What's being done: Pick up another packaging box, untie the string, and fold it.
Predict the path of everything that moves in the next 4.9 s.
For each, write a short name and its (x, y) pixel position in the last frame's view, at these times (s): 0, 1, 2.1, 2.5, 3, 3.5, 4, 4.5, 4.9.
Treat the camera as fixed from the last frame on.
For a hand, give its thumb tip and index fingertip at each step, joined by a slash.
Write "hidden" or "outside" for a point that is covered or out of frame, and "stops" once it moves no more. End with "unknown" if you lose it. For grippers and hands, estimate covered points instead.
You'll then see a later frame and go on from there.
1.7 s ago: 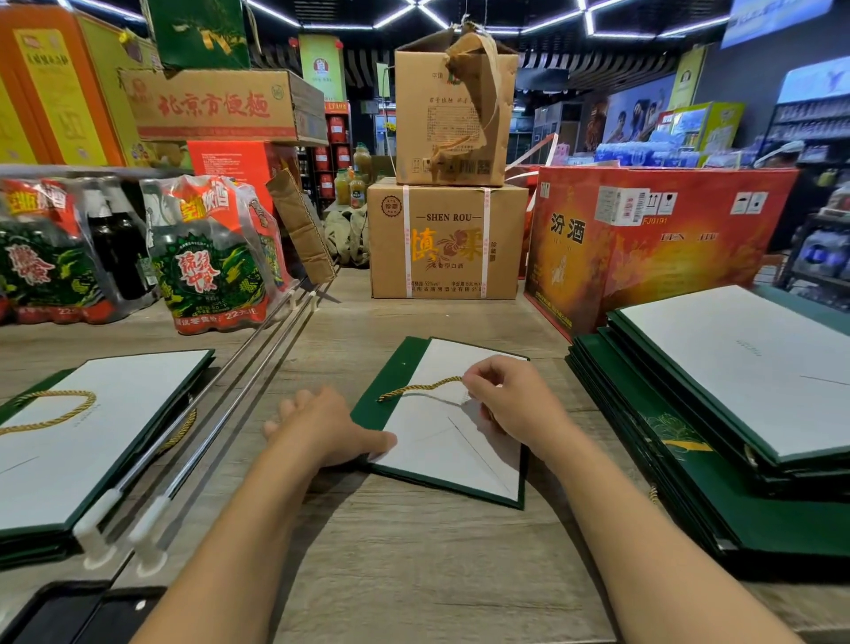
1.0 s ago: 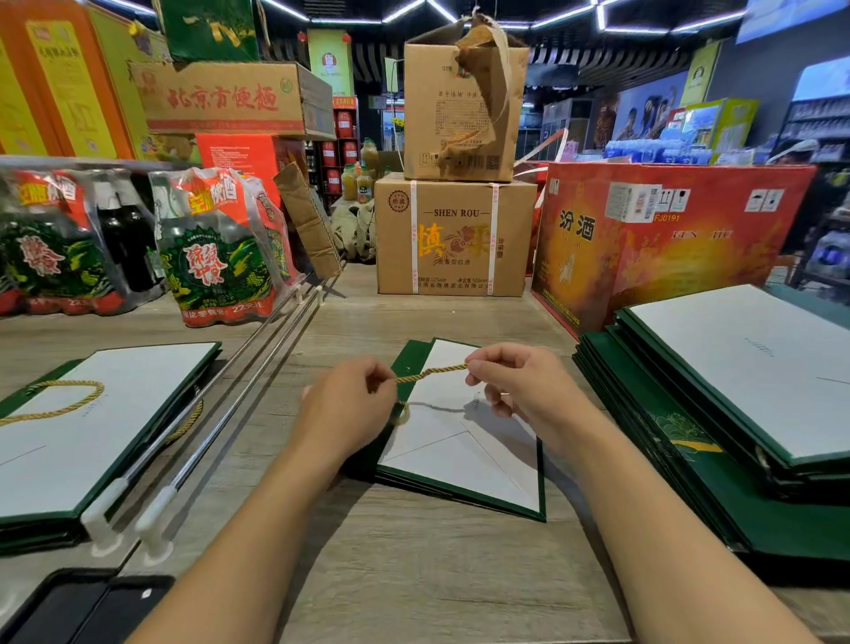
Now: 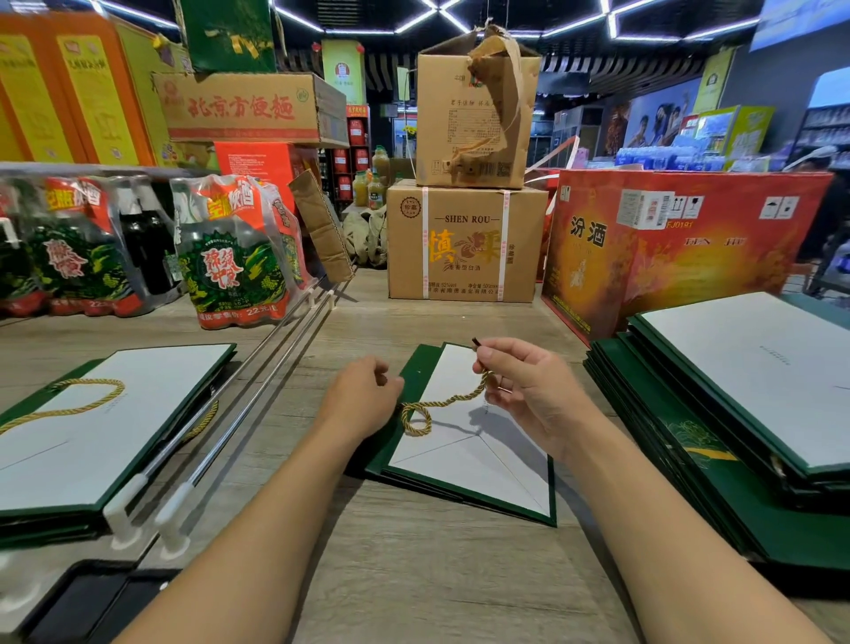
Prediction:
green and white gift bag with gold rope handles: (457, 430) (484, 466) (482, 461) (479, 459) (482, 460) (469, 441) (453, 438) (440, 438) (435, 438)
left hand: (400, 376)/(388, 363) (424, 409)/(425, 390) (426, 370)/(438, 375) (429, 373)/(431, 366) (421, 366)/(433, 372) (402, 371)/(401, 372) (385, 374)/(380, 374) (434, 442)/(399, 401) (435, 442)/(398, 404)
right hand: (475, 358)/(472, 352) (452, 377)/(448, 382) (444, 368)/(436, 368) (436, 366)/(428, 368) (456, 364)/(442, 361) (462, 401)/(455, 400) (473, 378)/(461, 376) (455, 442)/(476, 402) (454, 433)/(477, 406)

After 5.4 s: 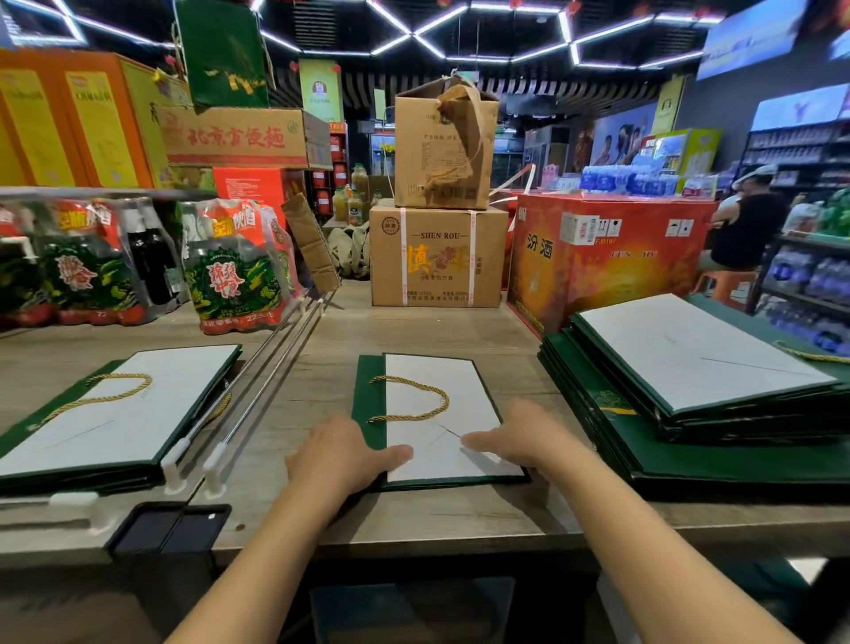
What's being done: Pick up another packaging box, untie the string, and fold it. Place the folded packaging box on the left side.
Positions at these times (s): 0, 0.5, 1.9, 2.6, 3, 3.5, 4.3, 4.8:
green and white gift bag with gold rope handles: (425, 413) (409, 377) (133, 399) (119, 404) stops
green and white gift bag with gold rope handles: (704, 348) (704, 348) (704, 348) (704, 348) (704, 348) (704, 348) (673, 351) (560, 282)
left hand: (420, 449)/(369, 446) (380, 433)/(327, 402) (45, 432)/(3, 439) (240, 379)/(217, 375) (457, 354)/(431, 334) (650, 352)/(612, 348) (652, 372)/(628, 373) (529, 337)/(503, 308)
right hand: (462, 437)/(493, 436) (445, 432)/(476, 406) (117, 431)/(180, 433) (311, 378)/(337, 356) (500, 353)/(524, 332) (724, 350)/(756, 337) (745, 357)/(794, 340) (628, 331)/(698, 284)

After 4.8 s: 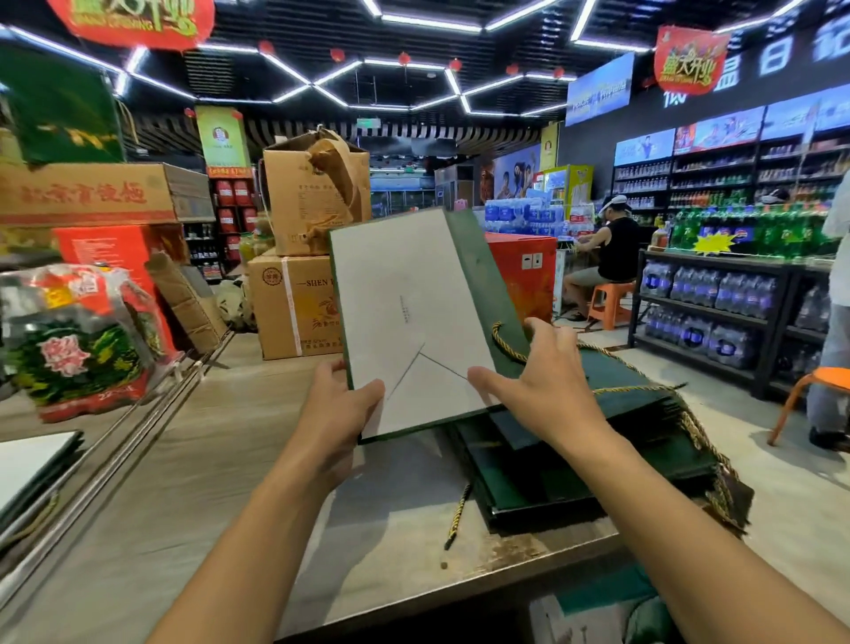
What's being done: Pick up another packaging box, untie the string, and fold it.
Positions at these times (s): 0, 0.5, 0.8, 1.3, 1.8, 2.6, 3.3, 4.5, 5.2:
green and white gift bag with gold rope handles: (425, 323) (256, 398) (214, 472) (220, 489) (231, 490) (232, 489) (234, 491) (235, 500) (234, 499)
left hand: (383, 387)/(359, 360) (224, 438)/(175, 427) (197, 493)/(103, 488) (190, 505)/(153, 481) (283, 440)/(286, 443) (254, 424)/(255, 414) (267, 424)/(267, 414) (265, 441)/(272, 450) (269, 416)/(275, 417)
right hand: (468, 371)/(527, 318) (295, 434)/(339, 409) (278, 494)/(300, 477) (312, 464)/(313, 469) (290, 438)/(296, 433) (296, 425)/(295, 428) (289, 426)/(285, 427) (306, 425)/(299, 438) (303, 431)/(300, 434)

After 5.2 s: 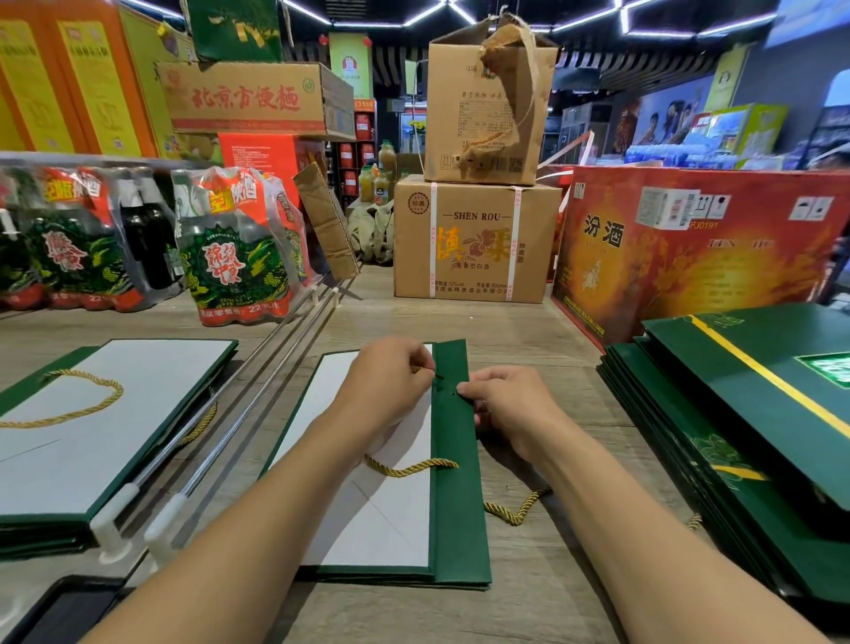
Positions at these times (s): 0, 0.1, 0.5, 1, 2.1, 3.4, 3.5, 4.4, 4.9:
green and white gift bag with gold rope handles: (388, 454) (386, 452) (386, 456) (386, 458) (392, 453) (434, 400) (423, 387) (442, 367) (433, 442)
left hand: (430, 365)/(436, 368) (438, 367)/(443, 369) (443, 378)/(445, 375) (449, 377)/(452, 375) (440, 364)/(443, 370) (377, 358)/(371, 378) (367, 343)/(369, 356) (333, 290)/(367, 324) (416, 430)/(377, 378)
right hand: (462, 389)/(457, 392) (463, 388)/(460, 390) (461, 385)/(457, 387) (472, 374)/(454, 380) (461, 359)/(449, 383) (521, 332)/(518, 327) (518, 332)/(531, 323) (530, 338)/(513, 337) (487, 410)/(511, 410)

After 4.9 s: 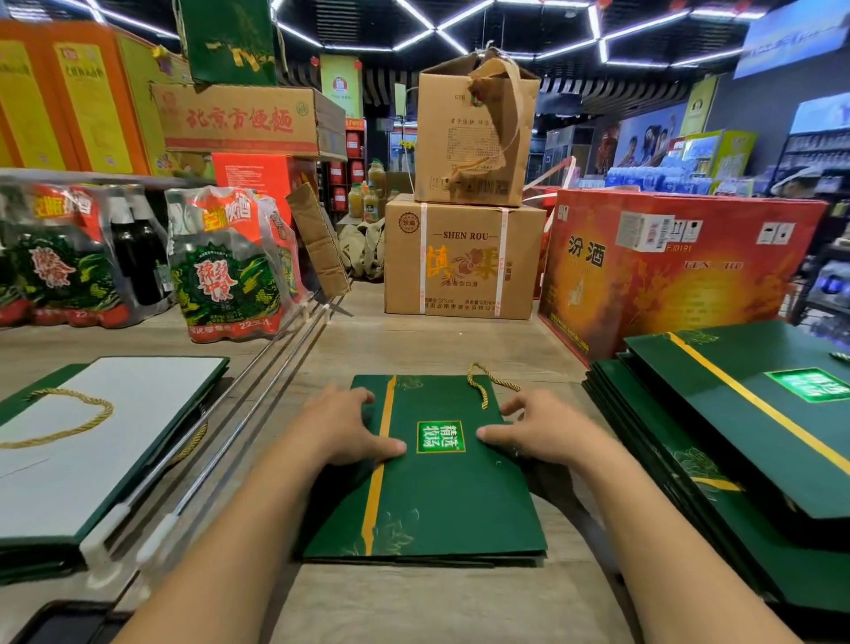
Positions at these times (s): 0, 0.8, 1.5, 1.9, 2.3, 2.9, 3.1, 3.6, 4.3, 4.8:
green and white gift bag with gold rope handles: (425, 458) (423, 488) (426, 488) (427, 487) (425, 487) (425, 487) (425, 487) (408, 455) (403, 437) (399, 433)
left hand: (408, 447)/(369, 394) (447, 408)/(425, 386) (433, 394)/(451, 393) (451, 386)/(456, 395) (461, 398)/(467, 373) (458, 400)/(462, 404) (455, 404)/(457, 408) (451, 401)/(453, 402) (470, 413)/(461, 414) (457, 392)/(452, 396)
right hand: (477, 426)/(500, 425) (473, 437)/(461, 438) (475, 409)/(474, 417) (462, 398)/(466, 389) (462, 398)/(462, 398) (471, 401)/(472, 403) (500, 425)/(520, 452) (482, 439)/(481, 437) (473, 415)/(473, 417) (457, 405)/(452, 390)

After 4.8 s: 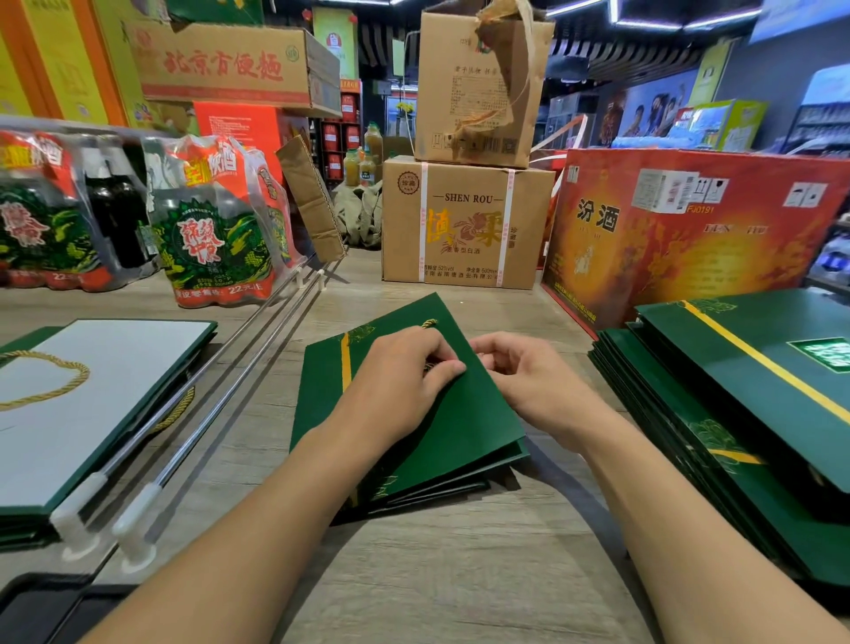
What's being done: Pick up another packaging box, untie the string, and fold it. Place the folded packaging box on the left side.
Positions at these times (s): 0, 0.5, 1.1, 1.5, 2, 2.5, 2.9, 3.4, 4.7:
green and white gift bag with gold rope handles: (398, 401) (406, 423) (410, 415) (416, 432) (437, 427) (434, 427) (434, 427) (427, 432) (85, 316)
left hand: (461, 358)/(455, 363) (460, 369)/(456, 371) (454, 360)/(452, 365) (475, 357)/(483, 368) (449, 370)/(422, 400) (439, 399)/(417, 353) (436, 407)/(408, 373) (385, 427)/(301, 409) (9, 391)/outside
right hand: (461, 373)/(455, 356) (467, 382)/(446, 370) (491, 366)/(457, 370) (476, 350)/(472, 387) (490, 361)/(514, 387) (476, 368)/(487, 344) (447, 402)/(456, 370) (493, 395)/(525, 441) (148, 391)/(209, 348)

